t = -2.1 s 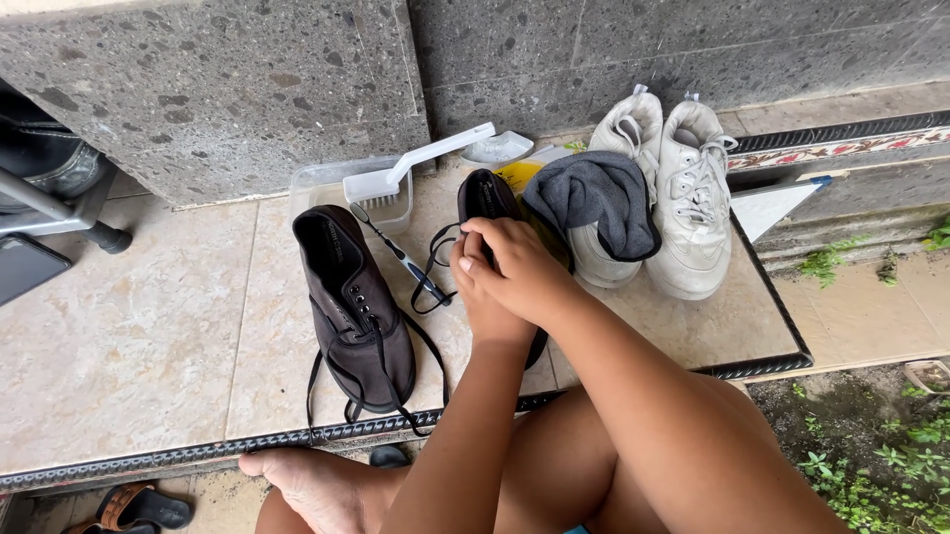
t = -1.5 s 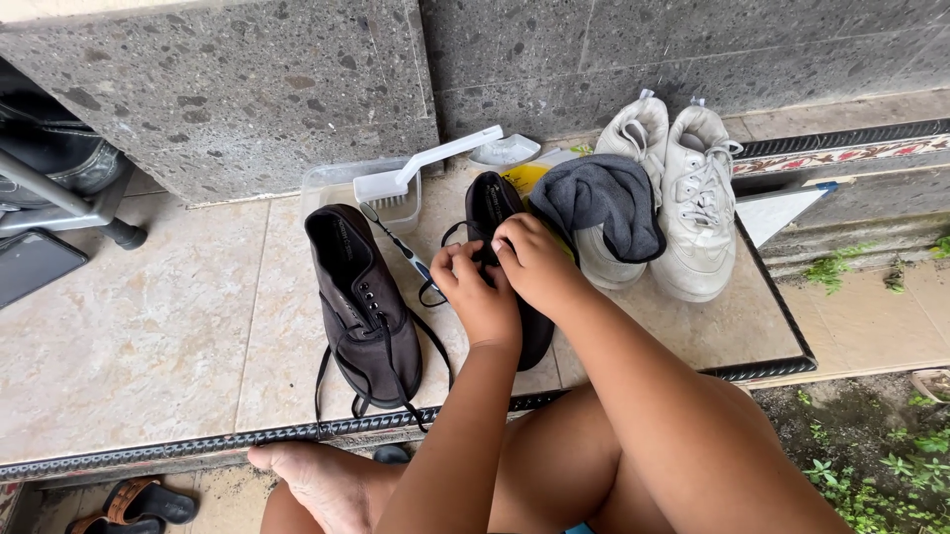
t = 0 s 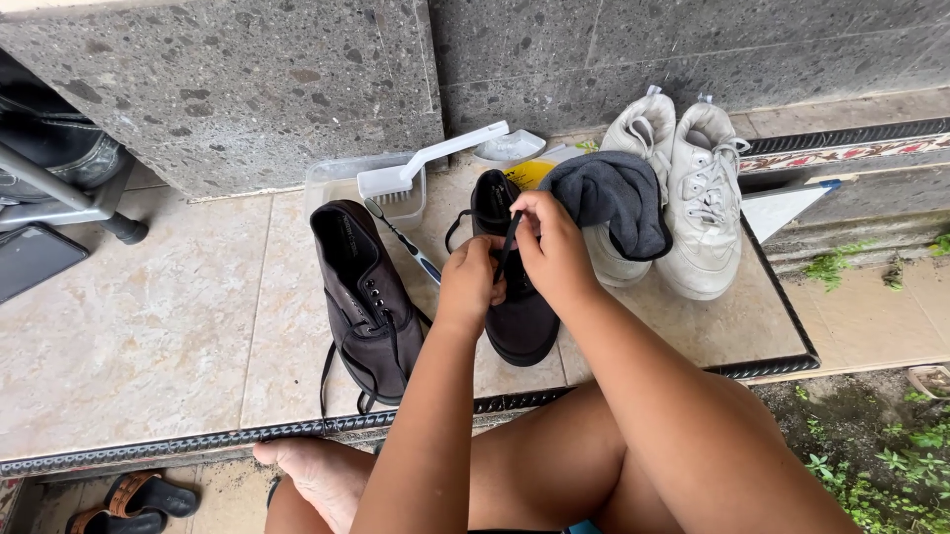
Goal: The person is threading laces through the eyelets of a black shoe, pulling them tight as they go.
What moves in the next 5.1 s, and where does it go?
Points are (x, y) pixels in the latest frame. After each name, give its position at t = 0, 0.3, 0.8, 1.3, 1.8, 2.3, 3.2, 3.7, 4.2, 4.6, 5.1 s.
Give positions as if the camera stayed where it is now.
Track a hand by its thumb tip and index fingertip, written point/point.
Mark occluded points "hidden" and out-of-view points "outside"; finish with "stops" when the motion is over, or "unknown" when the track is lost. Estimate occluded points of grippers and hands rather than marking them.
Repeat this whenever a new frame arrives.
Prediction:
black shoelace: (506, 249) (502, 248) (496, 253) (471, 235) (495, 234) (486, 236) (504, 244) (502, 238) (502, 244) (504, 237) (512, 228)
left hand: (483, 240)/(508, 244) (477, 228)/(499, 248) (470, 246)/(477, 249) (448, 235)/(461, 247) (475, 223)/(476, 243) (494, 238)/(485, 229) (490, 249)/(490, 258) (491, 245)/(489, 249) (492, 250)/(488, 226) (505, 244)/(487, 230) (499, 254)/(487, 250)
right hand: (525, 217)/(516, 207) (511, 220)/(501, 225) (510, 223)/(492, 221) (503, 243)/(485, 219) (510, 228)/(491, 214) (507, 238)/(486, 227) (510, 251)/(507, 234) (513, 248)/(506, 233) (514, 238)/(513, 233) (514, 227)/(514, 230) (535, 200)/(532, 202)

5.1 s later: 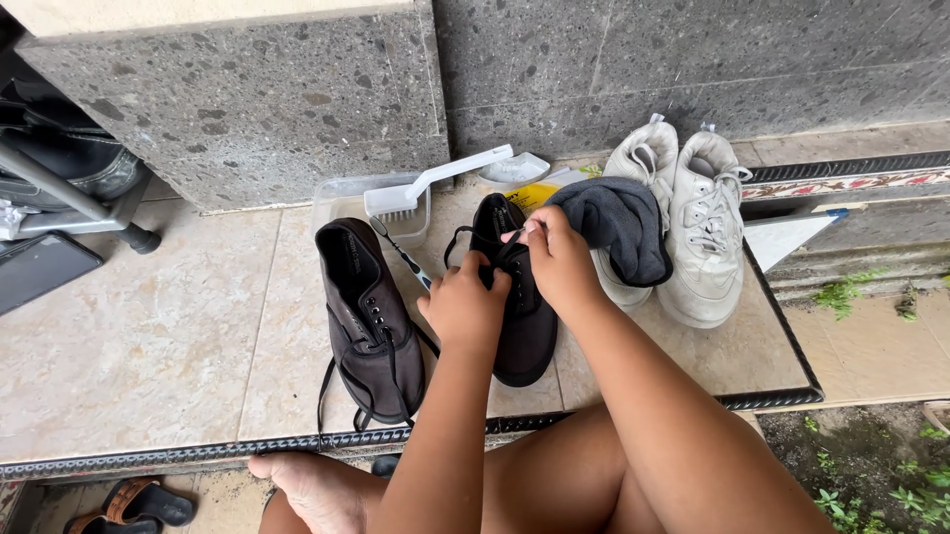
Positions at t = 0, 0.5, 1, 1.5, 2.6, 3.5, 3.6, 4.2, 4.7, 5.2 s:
black shoelace: (509, 251) (507, 264) (500, 269) (512, 249) (510, 264) (508, 257) (509, 253) (515, 240) (494, 235) (506, 246)
left hand: (495, 275)/(484, 271) (497, 278)/(492, 276) (500, 276)/(491, 278) (494, 274)/(490, 273) (505, 265)/(504, 251) (505, 268)/(491, 266) (501, 264)/(493, 264) (510, 253)/(506, 256) (488, 238)/(489, 237) (510, 253)/(496, 243)
right hand: (532, 224)/(529, 225) (517, 239)/(515, 239) (510, 263)/(516, 269) (539, 228)/(537, 222) (520, 266)/(522, 263) (519, 248)/(532, 249) (526, 242)/(525, 235) (529, 232)/(520, 222) (510, 240)/(496, 226) (515, 250)/(503, 225)

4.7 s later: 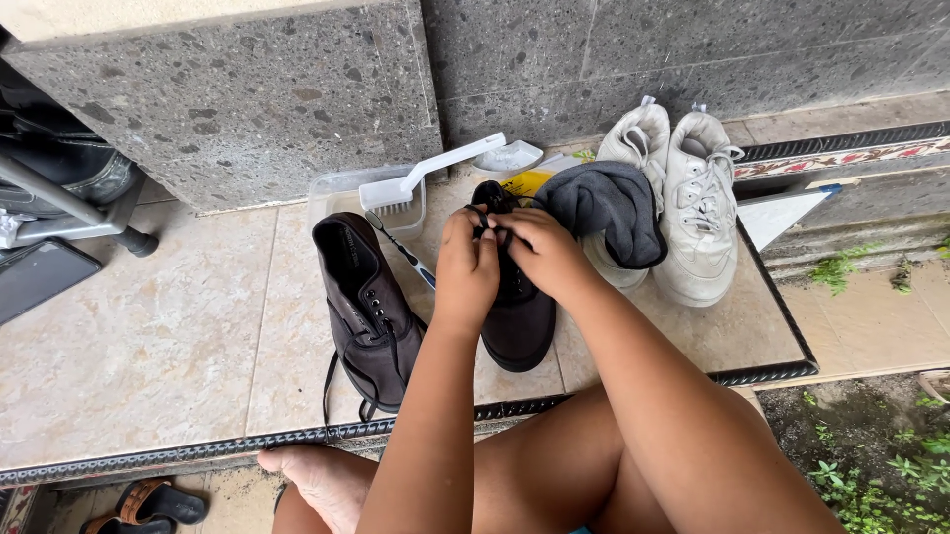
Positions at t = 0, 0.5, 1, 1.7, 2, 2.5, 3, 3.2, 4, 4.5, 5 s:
black shoelace: (490, 223) (502, 234) (499, 230) (518, 220) (536, 209) (512, 244) (495, 268) (496, 273) (506, 298) (503, 272) (503, 265)
left hand: (484, 226)/(485, 225) (506, 240)/(492, 231) (498, 248)/(466, 194) (492, 235)/(480, 197) (472, 228)/(474, 211) (481, 205)/(479, 207) (488, 195)/(477, 194) (490, 194)/(481, 194) (521, 227)/(506, 193) (479, 239)/(476, 273) (496, 251)/(490, 255)
right hand: (506, 227)/(492, 214) (511, 237)/(498, 212) (510, 241)/(499, 209) (538, 195)/(528, 198) (588, 176)/(527, 185) (552, 196)/(563, 242) (499, 280)/(502, 300) (494, 295)/(497, 303) (512, 305)/(494, 295) (519, 275)/(523, 263) (512, 260)/(512, 268)

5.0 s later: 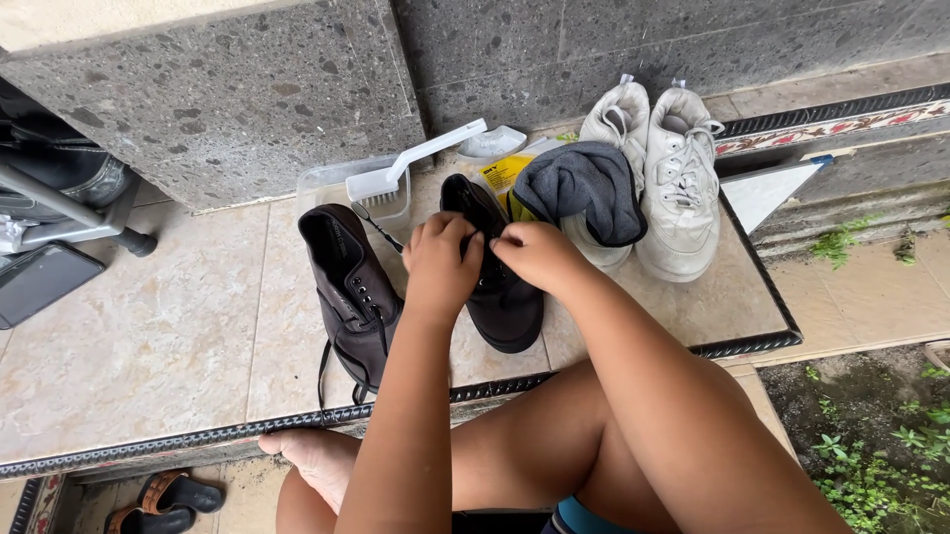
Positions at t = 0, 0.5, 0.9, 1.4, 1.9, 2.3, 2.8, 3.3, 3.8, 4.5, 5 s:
black shoelace: (487, 249) (485, 241) (486, 234) (490, 240) (481, 228) (487, 230) (481, 235) (481, 236) (483, 235) (483, 231) (481, 250)
left hand: (479, 235)/(474, 239) (449, 226)/(468, 219) (464, 217)/(463, 231) (479, 226)/(487, 233) (471, 233)/(465, 223) (478, 233)/(491, 227) (474, 241)/(475, 236) (477, 239)/(477, 240) (480, 239)/(479, 233) (475, 235)/(472, 234) (453, 229)/(451, 232)
right hand: (494, 244)/(496, 252) (487, 214)/(476, 214) (491, 222)/(494, 232) (489, 240)/(493, 253) (483, 223)/(484, 213) (489, 216)/(489, 205) (488, 235)/(474, 221) (492, 226)/(487, 223) (495, 235)/(486, 220) (494, 236)/(491, 224) (503, 262)/(501, 269)

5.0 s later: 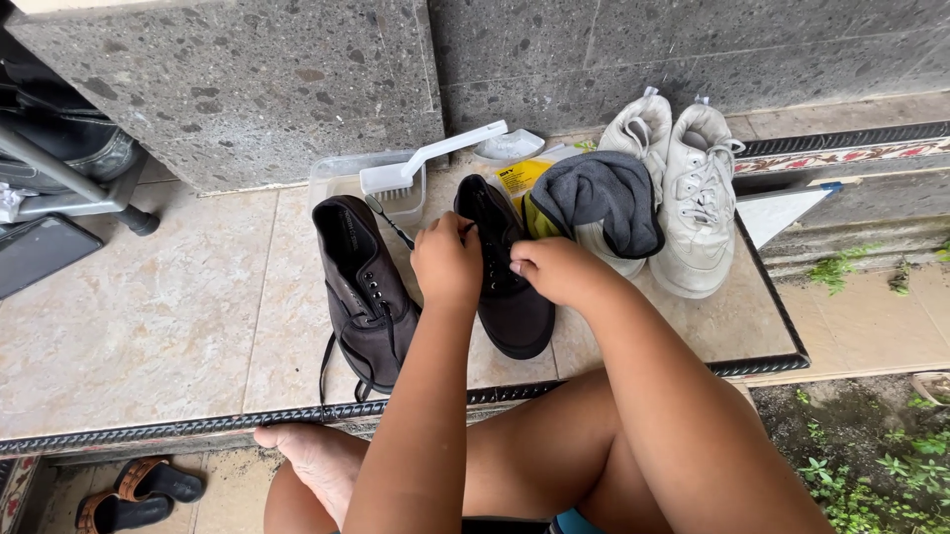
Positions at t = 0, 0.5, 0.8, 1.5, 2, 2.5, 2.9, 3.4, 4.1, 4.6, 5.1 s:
black canvas shoe: (367, 292) (367, 292) (367, 292) (355, 308) (369, 290) (379, 276) (379, 284) stops
black shoelace: (383, 310) (383, 310) (383, 310) (383, 310) (383, 303) (395, 293) (395, 297) (401, 302) (397, 302) stops
left hand: (468, 230)/(466, 232) (482, 218)/(480, 219) (467, 230)/(463, 211) (325, 292)/(307, 286) (366, 301)/(342, 295) (372, 292)/(347, 274) (378, 299)/(347, 286) (385, 306)/(382, 309) (387, 304)/(398, 311) (386, 308)/(391, 311) (387, 313)/(392, 315)
right hand: (517, 266)/(515, 273) (517, 284)/(518, 285) (500, 269)/(521, 268) (371, 324)/(394, 317) (379, 310)/(415, 299) (391, 302)/(424, 293) (395, 312)/(425, 287) (409, 320)/(418, 312) (396, 316)/(394, 313) (391, 328)/(397, 306) (393, 320)/(390, 308)

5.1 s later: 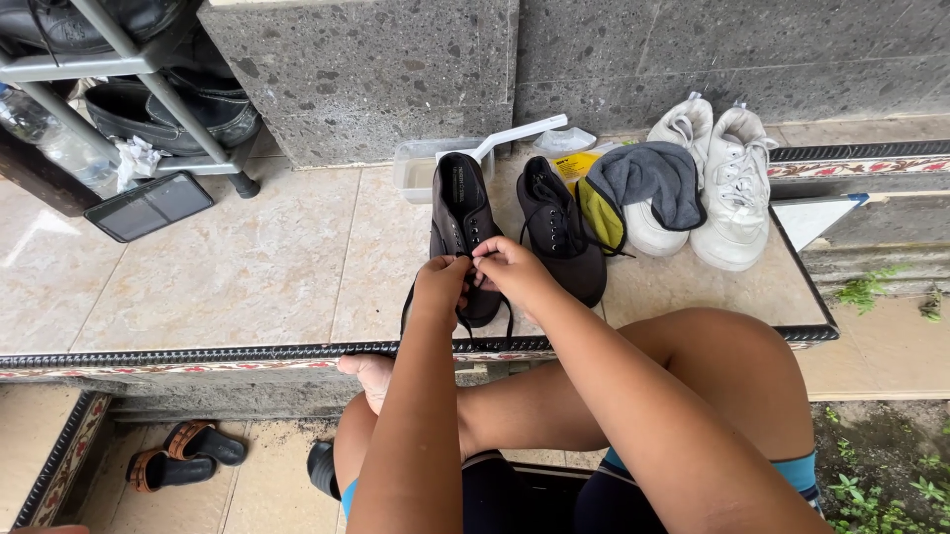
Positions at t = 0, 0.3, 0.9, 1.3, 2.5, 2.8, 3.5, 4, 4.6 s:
black shoelace: (471, 263) (471, 265) (477, 290) (475, 250) (476, 242) (472, 248) (488, 234) (502, 216) (505, 187)
left hand: (467, 262)/(469, 267) (467, 267)/(467, 268) (450, 247)/(453, 247) (463, 255)/(461, 254) (463, 259)/(460, 260) (469, 249)/(468, 253) (453, 245)/(460, 246) (449, 256)/(448, 261) (438, 228)/(443, 216)
right hand: (477, 262)/(473, 255) (476, 274)/(473, 264) (474, 286)/(471, 296) (484, 243)/(481, 235) (492, 230)/(494, 225) (478, 257)/(466, 237) (504, 228)/(492, 211) (538, 188)/(527, 185) (565, 168)/(549, 130)

